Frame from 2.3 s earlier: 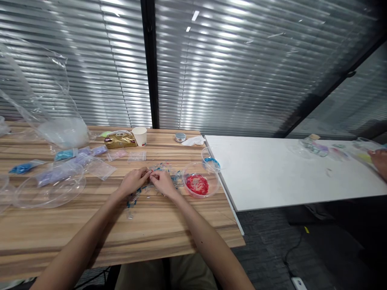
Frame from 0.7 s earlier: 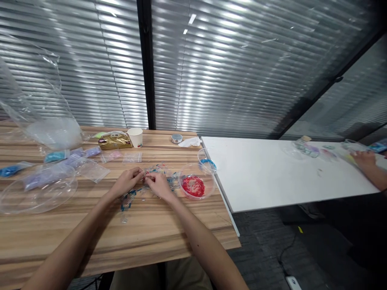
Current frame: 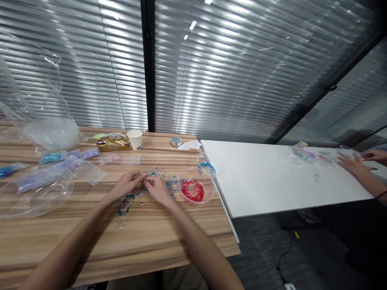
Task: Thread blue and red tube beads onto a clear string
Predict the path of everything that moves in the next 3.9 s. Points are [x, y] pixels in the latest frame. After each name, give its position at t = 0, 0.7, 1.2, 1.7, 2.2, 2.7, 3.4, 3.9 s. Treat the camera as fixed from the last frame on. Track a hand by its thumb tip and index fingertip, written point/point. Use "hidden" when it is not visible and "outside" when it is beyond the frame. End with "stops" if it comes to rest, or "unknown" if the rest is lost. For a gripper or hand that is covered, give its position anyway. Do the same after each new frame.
right hand: [145, 182]/[139, 186] [143, 183]/[139, 189] [144, 184]/[138, 188] [143, 184]/[138, 185] [143, 183]/[138, 184] [143, 184]/[137, 186] [147, 179]/[142, 177] [141, 186]/[134, 184]

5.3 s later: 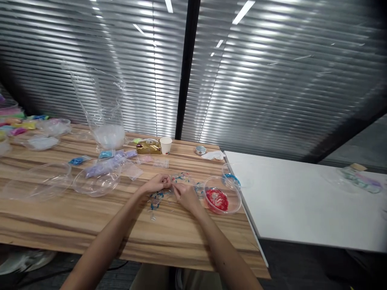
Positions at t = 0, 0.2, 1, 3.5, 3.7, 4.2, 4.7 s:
left hand: [173, 186]/[168, 187] [174, 180]/[170, 183] [174, 180]/[174, 174] [224, 177]/[227, 177] [194, 175]/[196, 170] [174, 183]/[171, 182] [170, 184]/[170, 184]
right hand: [175, 187]/[169, 183] [179, 182]/[173, 179] [189, 174]/[187, 172] [183, 178]/[181, 178] [185, 179]/[180, 180] [183, 179]/[177, 178] [179, 183]/[170, 179]

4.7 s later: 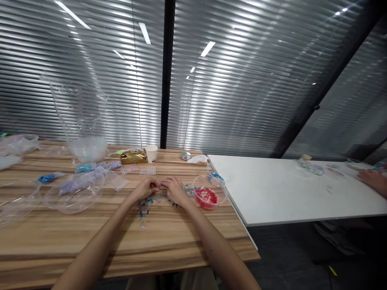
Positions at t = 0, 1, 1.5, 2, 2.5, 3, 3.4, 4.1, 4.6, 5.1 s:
left hand: [159, 189]/[160, 190] [159, 184]/[161, 185] [160, 187]/[161, 189] [159, 190]/[162, 192] [161, 191]/[163, 194] [161, 188]/[161, 190] [163, 180]/[160, 183] [157, 177]/[154, 179] [159, 179]/[157, 181] [160, 181]/[159, 181]

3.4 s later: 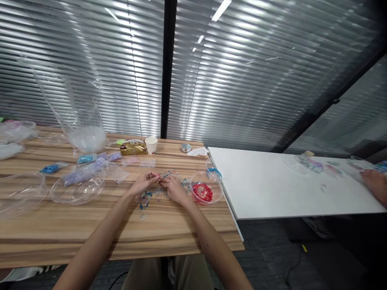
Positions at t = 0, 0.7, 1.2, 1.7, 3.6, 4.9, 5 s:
right hand: [167, 187]/[157, 186] [168, 186]/[157, 186] [168, 184]/[156, 176] [165, 185]/[153, 177] [170, 178]/[172, 171] stops

